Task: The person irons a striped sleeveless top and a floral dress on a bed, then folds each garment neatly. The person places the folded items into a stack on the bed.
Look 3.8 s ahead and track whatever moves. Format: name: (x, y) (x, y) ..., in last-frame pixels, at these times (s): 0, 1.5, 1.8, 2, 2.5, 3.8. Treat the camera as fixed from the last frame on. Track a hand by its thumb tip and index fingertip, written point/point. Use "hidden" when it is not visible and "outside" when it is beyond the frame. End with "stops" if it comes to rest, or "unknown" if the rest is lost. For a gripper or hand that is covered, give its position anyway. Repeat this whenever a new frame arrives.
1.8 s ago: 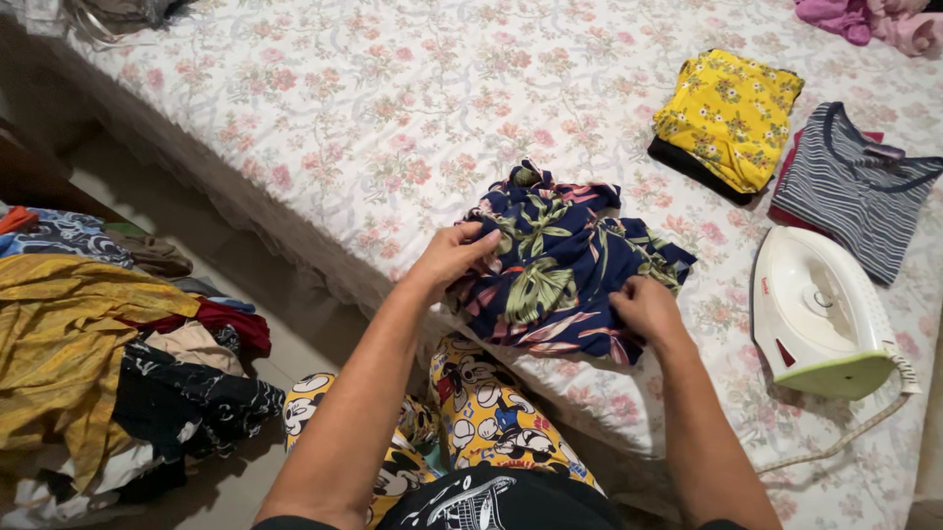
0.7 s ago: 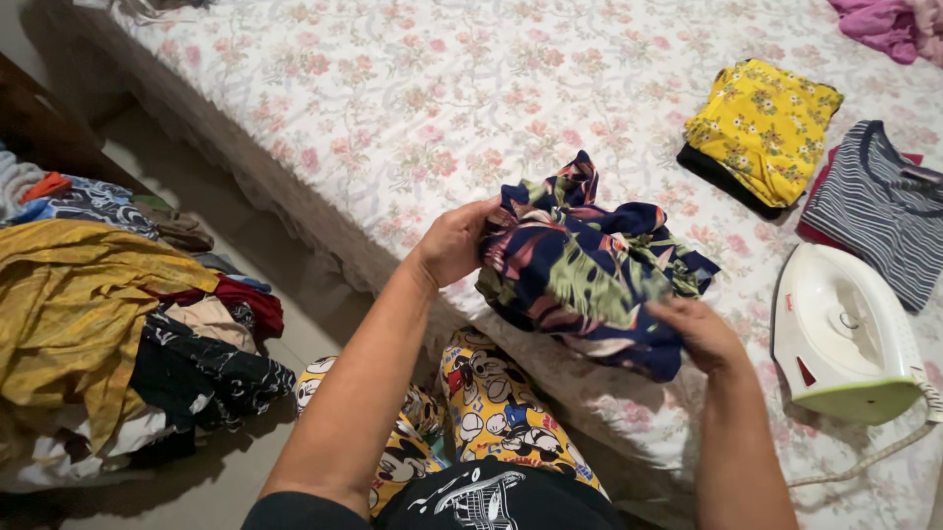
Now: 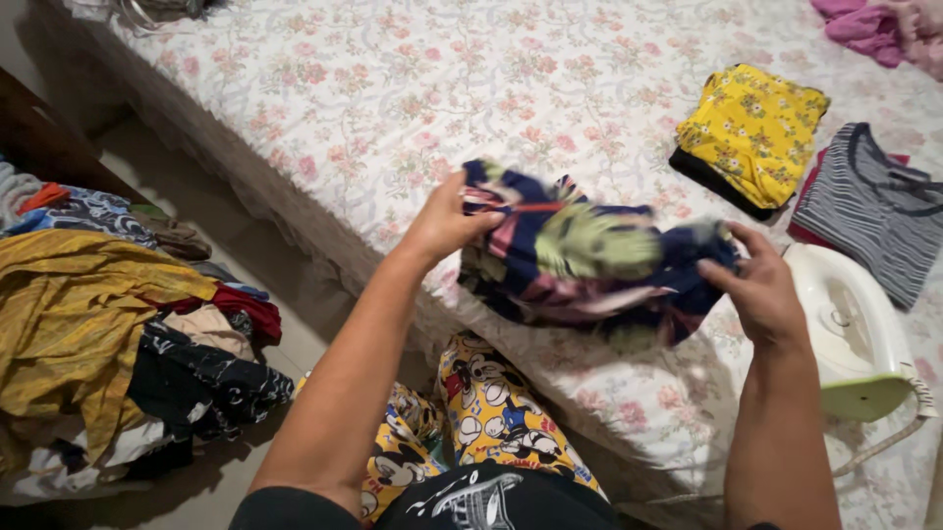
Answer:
navy floral dress: (589, 265) (556, 215) (597, 95) (610, 227) (601, 258) (591, 252)
left hand: (503, 211)/(490, 169) (442, 24)/(432, 15) outside (495, 200)/(506, 186) (482, 282)/(483, 266) (463, 269)/(463, 258)
right hand: (716, 264)/(729, 223) (688, 295)/(688, 288) (842, 261)/(847, 248) (765, 347)/(759, 322) (499, 287)/(486, 261) (675, 151)/(681, 137)

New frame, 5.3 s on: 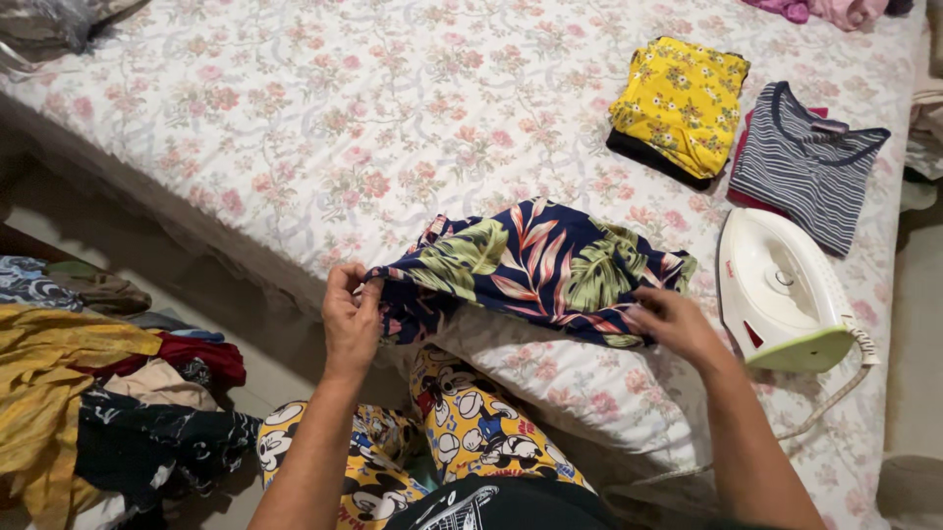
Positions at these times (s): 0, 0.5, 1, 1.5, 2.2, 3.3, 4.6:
navy floral dress: (530, 269) (547, 249) (537, 264) (542, 248) (547, 292) (503, 199) (555, 264)
left hand: (376, 277)/(371, 276) (379, 265)/(370, 266) (377, 266)/(369, 266) (363, 211)/(360, 202) (368, 195)/(369, 188) outside (393, 246)/(389, 246)
right hand: (633, 316)/(638, 299) (753, 209)/(763, 206) (623, 338)/(628, 308) (785, 253)/(785, 248) (832, 241)/(839, 223) (768, 234)/(778, 219) (715, 362)/(737, 342)

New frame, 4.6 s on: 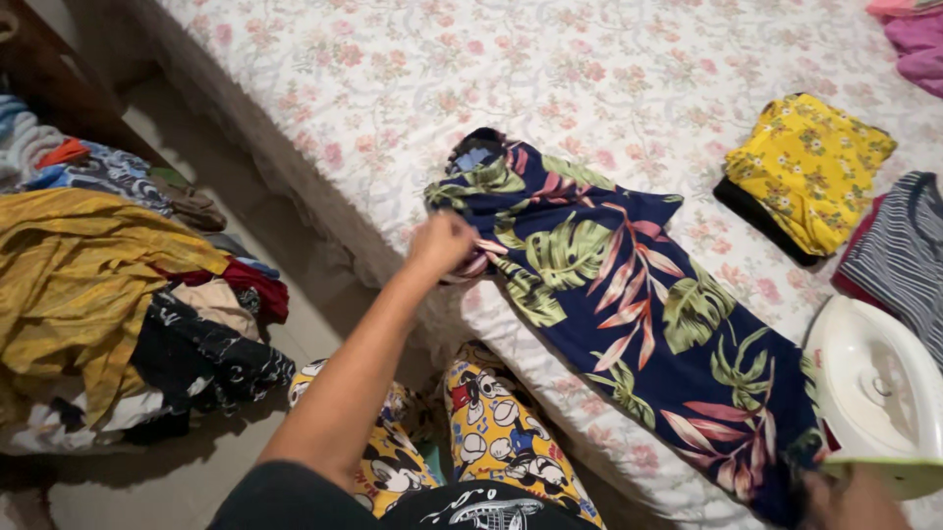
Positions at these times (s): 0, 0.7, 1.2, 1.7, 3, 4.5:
navy floral dress: (634, 294) (651, 304) (648, 298) (645, 306) (667, 320) (682, 332)
left hand: (473, 233)/(468, 231) (499, 172)/(497, 175) (509, 165)/(518, 144) (489, 232)/(475, 220) (523, 256)/(527, 246) (526, 281)/(539, 259)
right hand: (782, 445)/(812, 432) (526, 265)/(527, 248) (695, 214)/(691, 213) (478, 294)/(497, 251) (581, 287)/(573, 280) (552, 291)/(547, 267)

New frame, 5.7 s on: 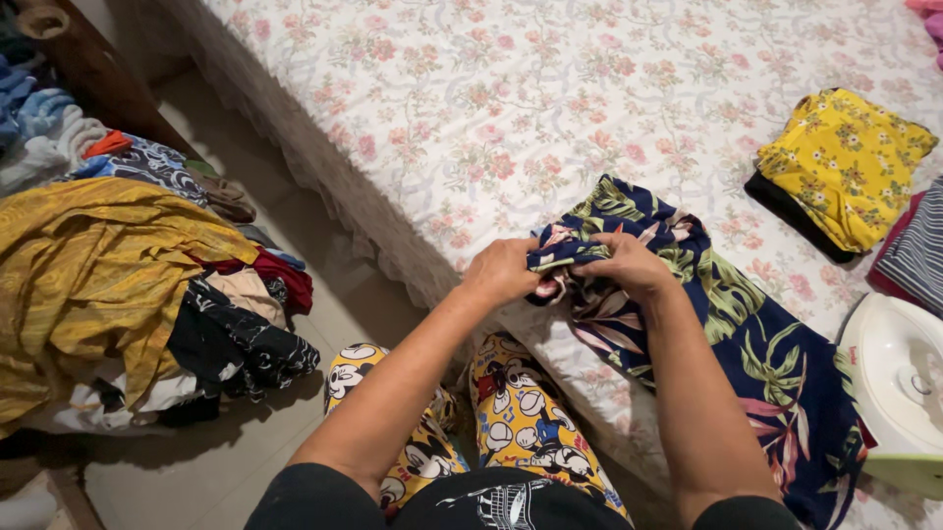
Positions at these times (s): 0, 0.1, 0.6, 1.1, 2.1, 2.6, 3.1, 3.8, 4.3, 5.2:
left hand: (552, 282)/(543, 255) (559, 270)/(543, 254) (526, 252)/(516, 249) (574, 272)/(553, 277) (548, 257)/(555, 251) (539, 220)/(530, 231) (541, 218)/(541, 213) (583, 266)/(571, 270) (579, 274)/(573, 278) (581, 286)/(581, 300)
right hand: (580, 269)/(574, 253) (581, 259)/(577, 250) (566, 260)/(561, 245) (578, 243)/(576, 229) (572, 258)/(568, 241) (605, 254)/(599, 233) (619, 271)/(605, 242) (583, 283)/(585, 273) (606, 288)/(602, 289) (605, 293)/(599, 294)

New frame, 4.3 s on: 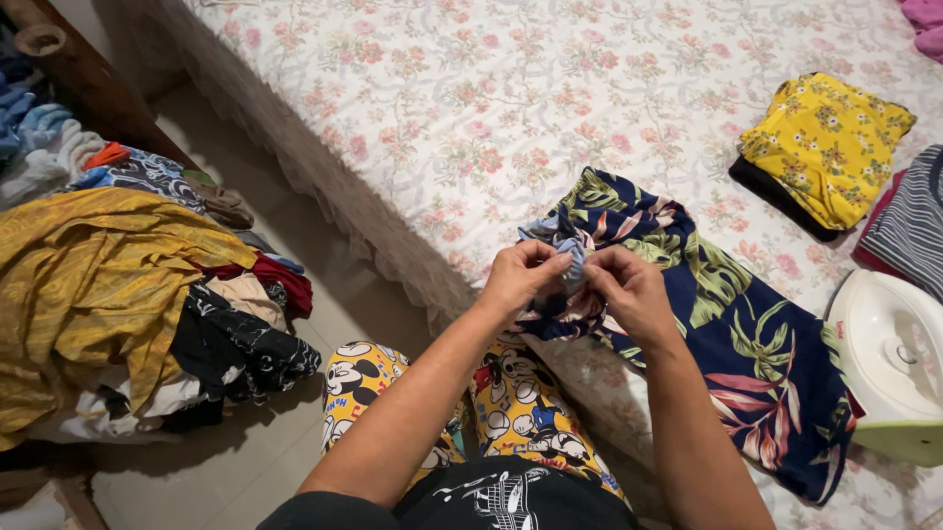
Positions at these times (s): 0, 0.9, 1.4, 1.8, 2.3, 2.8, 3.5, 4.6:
left hand: (565, 257)/(560, 262) (567, 268)/(569, 283) (551, 248)/(542, 267) (563, 254)/(559, 277) (545, 257)/(554, 273) (563, 279)/(561, 283) (566, 259)/(573, 265) (516, 284)/(497, 269)
right hand: (591, 269)/(588, 270) (590, 274)/(585, 275) (597, 291)/(595, 285) (586, 281)/(590, 285) (594, 287)/(598, 291) (586, 294)/(594, 291) (588, 278)/(586, 278) (579, 272)/(589, 264)

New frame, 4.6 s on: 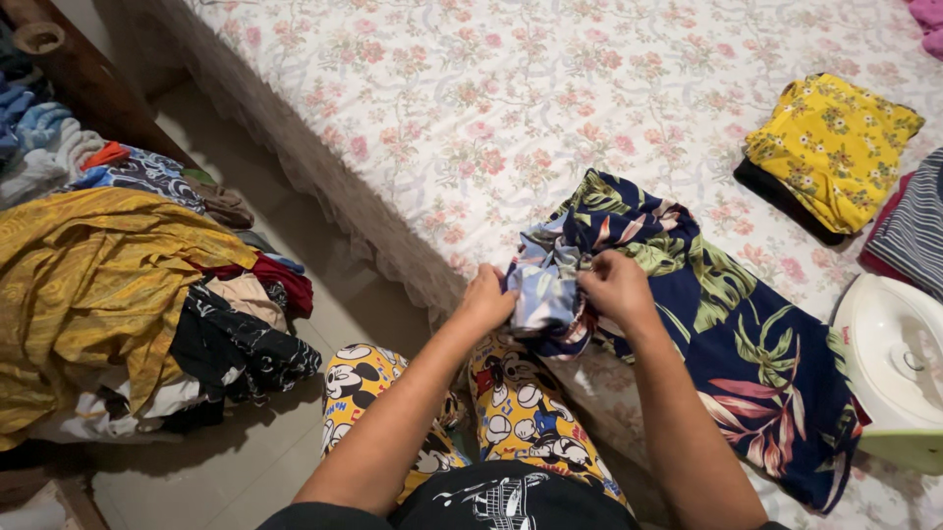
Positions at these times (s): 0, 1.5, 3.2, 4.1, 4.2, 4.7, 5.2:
navy floral dress: (695, 314) (618, 263) (619, 82) (562, 228) (580, 234) (651, 259) (658, 265)
left hand: (516, 287)/(497, 272) (486, 216)/(425, 213) outside (583, 296)/(588, 297) (570, 292)/(572, 295) (451, 248)/(445, 240) (470, 206)/(460, 205)
right hand: (580, 276)/(591, 268) (745, 343)/(772, 329) (773, 147)/(776, 128) (745, 299)/(733, 284) (790, 296)/(777, 276) (926, 341)/(913, 318) (940, 339)/(926, 312)

